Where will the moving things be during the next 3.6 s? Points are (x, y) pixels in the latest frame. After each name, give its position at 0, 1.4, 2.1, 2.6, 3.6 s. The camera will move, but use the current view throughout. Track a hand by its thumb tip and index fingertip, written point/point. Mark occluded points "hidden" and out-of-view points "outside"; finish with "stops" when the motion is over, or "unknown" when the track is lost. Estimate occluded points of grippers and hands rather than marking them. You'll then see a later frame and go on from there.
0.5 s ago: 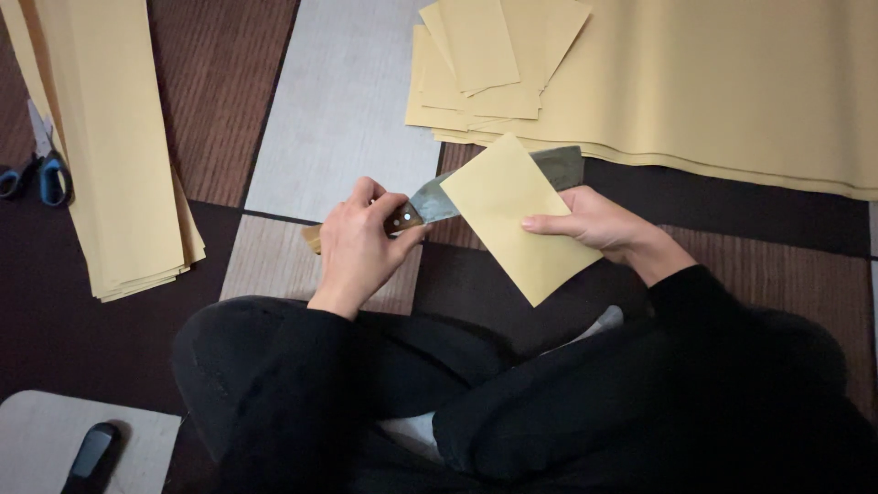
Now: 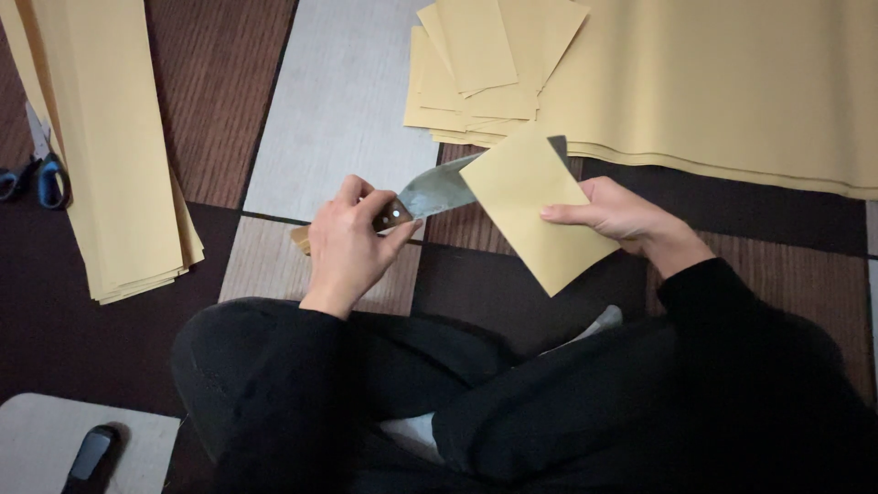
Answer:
large knife with wooden handle: (425, 193) (434, 203) (434, 203) (423, 191) (314, 185)
small bunch of yellow paper sheets: (539, 209) (516, 230) (521, 240) (523, 241) (493, 199)
left hand: (413, 227)/(395, 203) (422, 234)/(407, 209) (419, 238)/(407, 209) (411, 226)/(392, 203) (442, 215)/(421, 190)
right hand: (539, 219)/(546, 221) (511, 243)/(526, 246) (517, 251)/(530, 252) (518, 256)/(535, 256) (494, 202)/(490, 208)

